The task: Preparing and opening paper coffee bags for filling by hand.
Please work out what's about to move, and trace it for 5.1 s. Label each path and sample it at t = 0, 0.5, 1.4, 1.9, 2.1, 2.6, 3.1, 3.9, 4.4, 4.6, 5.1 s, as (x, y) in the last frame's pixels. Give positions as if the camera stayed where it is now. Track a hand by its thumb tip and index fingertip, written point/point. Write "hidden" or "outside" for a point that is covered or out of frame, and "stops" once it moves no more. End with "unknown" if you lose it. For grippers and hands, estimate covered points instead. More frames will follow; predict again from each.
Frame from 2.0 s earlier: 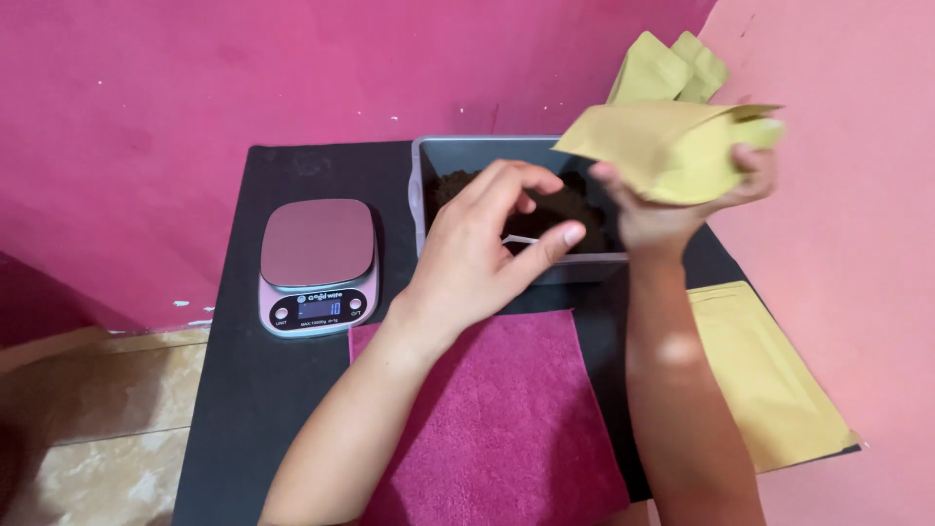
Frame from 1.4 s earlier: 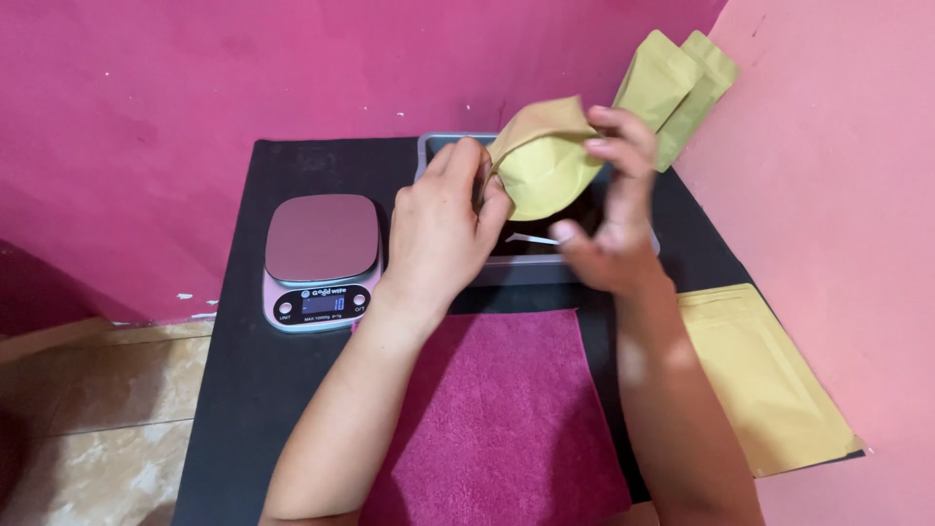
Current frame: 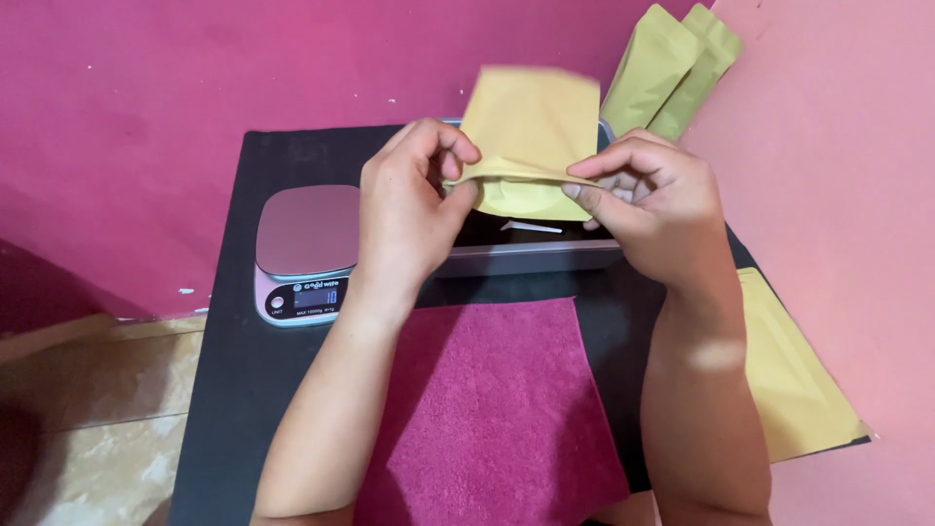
yellow paper coffee pouch: (532, 143) (545, 168) (558, 166) (566, 177) (567, 158) (549, 152) (529, 141) (561, 151) (538, 154) (543, 150) (527, 144)
left hand: (466, 180)/(467, 160) (510, 172)/(482, 136) (518, 170)/(543, 185) (513, 168)/(527, 179) (529, 195)/(498, 192) (523, 182)/(514, 198) (521, 182)/(498, 184) (518, 156)/(510, 161) (508, 172)/(509, 159) (525, 178)/(523, 162) (500, 164)/(509, 170)
right hand: (577, 190)/(581, 169) (592, 169)/(607, 168) (611, 169)/(616, 165) (617, 170)/(604, 167) (597, 212)/(649, 149) (591, 181)/(588, 185) (573, 184)/(566, 185) (559, 177)/(555, 174) (563, 178)/(537, 176) (577, 177)/(546, 184) (592, 181)/(574, 152)

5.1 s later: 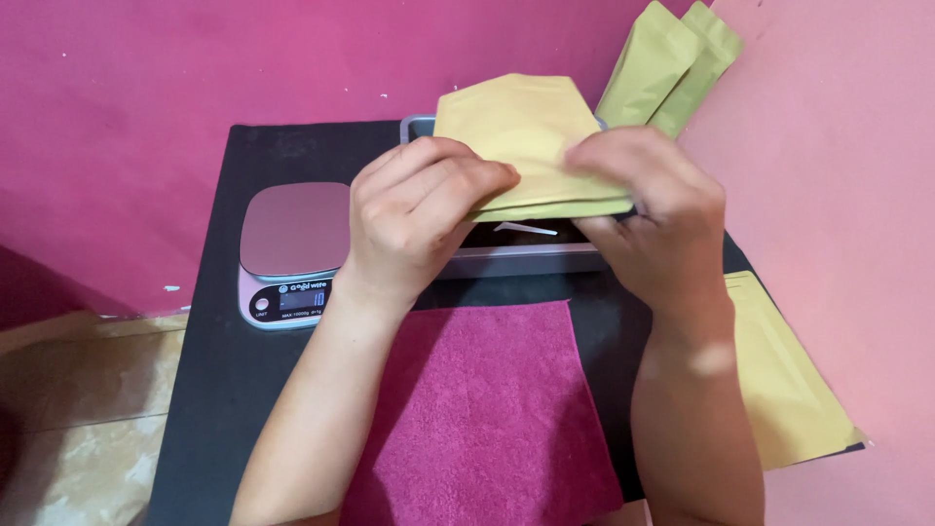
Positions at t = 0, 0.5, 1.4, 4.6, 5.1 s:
yellow paper coffee pouch: (523, 146) (532, 123) (594, 100) (744, 350) outside
left hand: (494, 167)/(504, 173) (510, 217)/(502, 217) (499, 153)/(478, 100) unknown
right hand: (590, 185)/(572, 155) (618, 181)/(596, 180) (684, 136)/(670, 115) (709, 302)/(749, 273) (692, 82)/(715, 51)

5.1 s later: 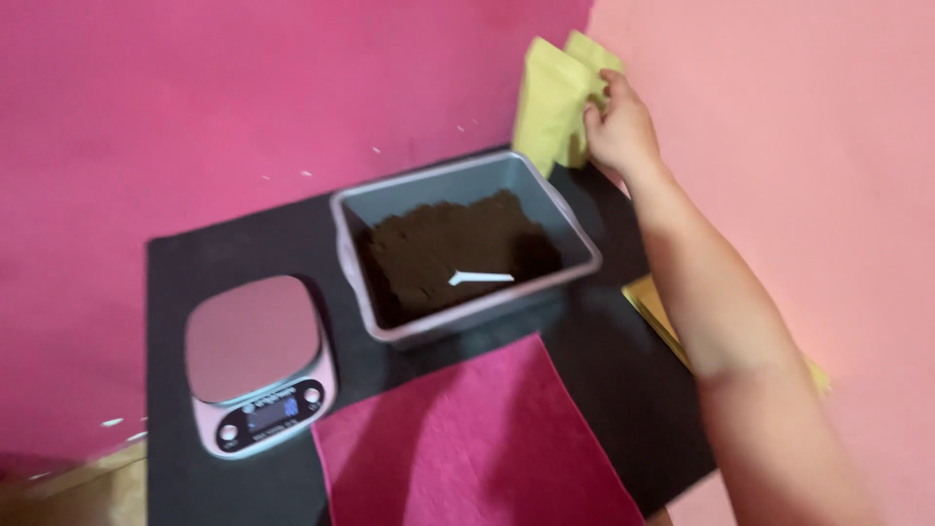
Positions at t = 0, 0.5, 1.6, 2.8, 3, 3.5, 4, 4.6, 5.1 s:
yellow paper coffee pouch: (549, 105) (571, 67) hidden outside outside outside outside outside hidden
right hand: (591, 104)/(603, 72) (610, 35)/(603, 18) (677, 505)/(708, 424) outside/(589, 525) outside outside/(621, 521) outside outside outside

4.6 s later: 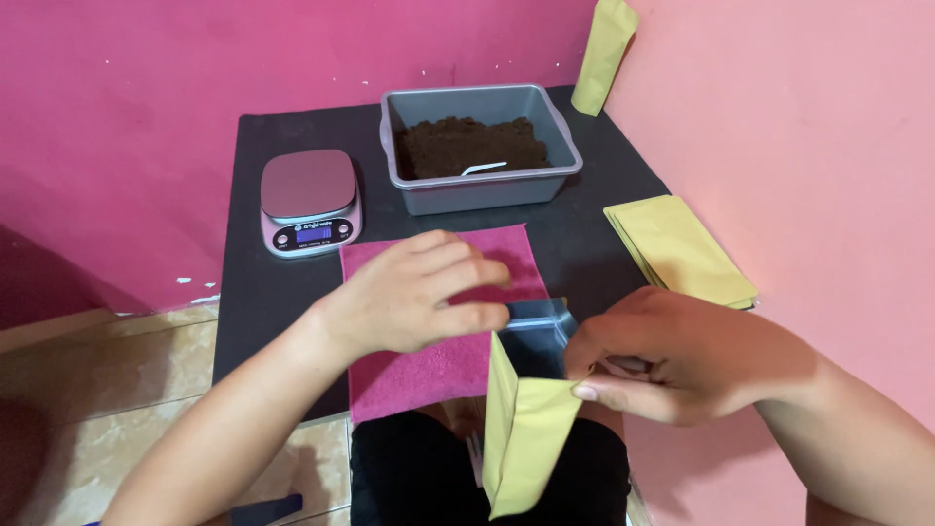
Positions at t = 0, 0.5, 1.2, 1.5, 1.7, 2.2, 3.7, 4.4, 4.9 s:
yellow paper coffee pouch: (529, 402) (546, 379) (606, 281) (622, 268) (627, 247) (597, 104) (529, 46) (521, 20) (500, 19)
left hand: (486, 293)/(501, 309) (536, 425)/(550, 246) (654, 307)/(539, 202) (640, 271)/(582, 201) (635, 245)/(614, 223) (543, 329)/(542, 307) (542, 328)/(535, 321) stops
right hand: (577, 385)/(578, 385) (579, 334)/(552, 301) (611, 419)/(574, 357) (725, 341)/(671, 252) (721, 285)/(666, 208) (638, 83)/(684, 100) (517, 4)/outside outside outside

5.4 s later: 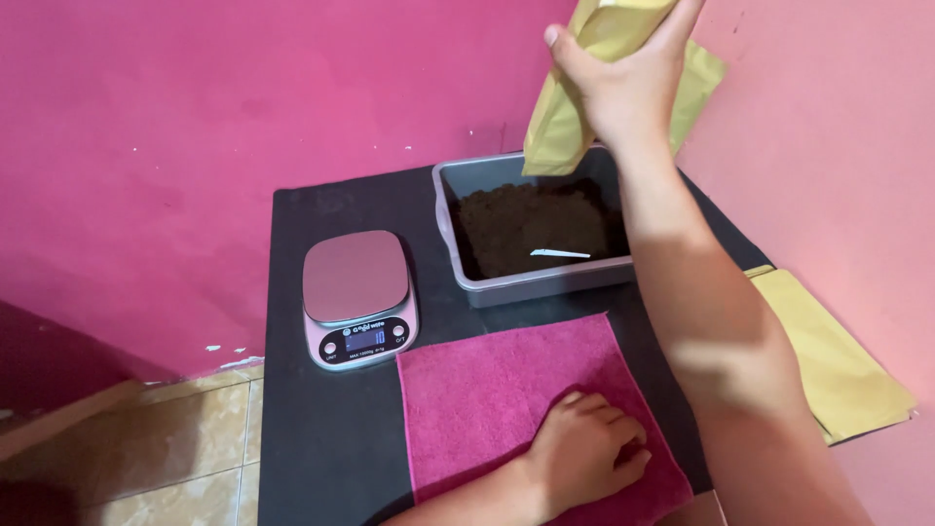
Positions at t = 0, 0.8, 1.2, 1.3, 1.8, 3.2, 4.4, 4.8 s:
yellow paper coffee pouch: (581, 80) (633, 91) (659, 93) (685, 83) (666, 90) (751, 210) (650, 197) (622, 187)
left hand: (647, 453)/(637, 439) (642, 446)/(634, 434) (642, 446)/(634, 435) (642, 446)/(633, 435) (643, 448)/(635, 435) (643, 440)/(633, 429) (622, 366)/(609, 335) (620, 250)/(584, 231)
right hand: (557, 25)/outside (608, 51)/outside (653, 39)/outside (699, 32)/outside (646, 63)/(753, 32) (819, 188)/(749, 165) (597, 232)/(709, 202) (601, 221)/(662, 221)

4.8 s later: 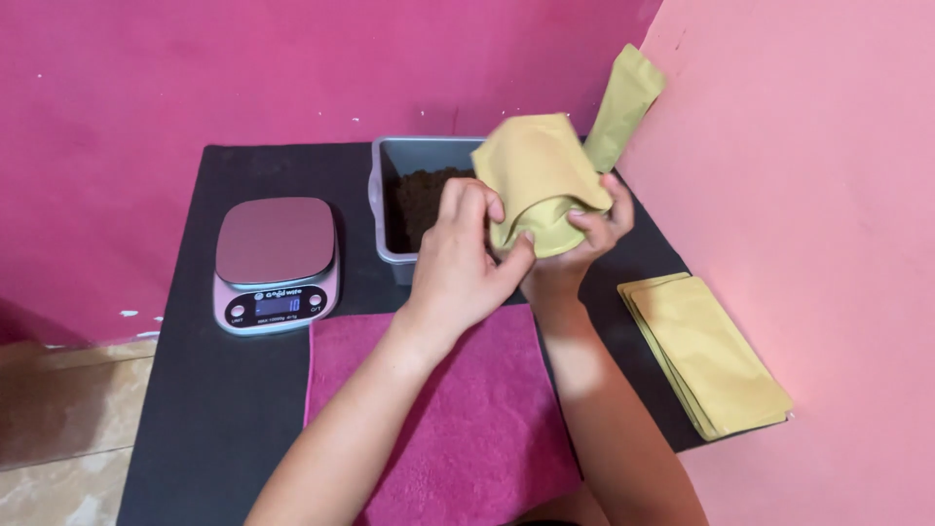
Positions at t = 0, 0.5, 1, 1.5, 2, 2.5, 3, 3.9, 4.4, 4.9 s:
yellow paper coffee pouch: (541, 183) (497, 172) (488, 167) (499, 148) (497, 164) (523, 188) (528, 197) (522, 195) stops
left hand: (531, 244)/(496, 221) (467, 202)/(455, 196) (459, 212)/(461, 196) (464, 210)/(461, 205) (478, 216)/(462, 204) (537, 240)/(511, 215) (501, 196)/(513, 215) (498, 203)/(504, 216) (496, 203)/(498, 213) (492, 212)/(484, 234)
right hand: (521, 215)/(579, 221) (537, 215)/(566, 192) (549, 212)/(551, 210) (550, 218)/(563, 216) (523, 228)/(543, 209) (571, 221)/(577, 214) (555, 220)/(563, 218) (560, 223)/(557, 224) (559, 223)/(557, 222) (572, 225)/(566, 224)

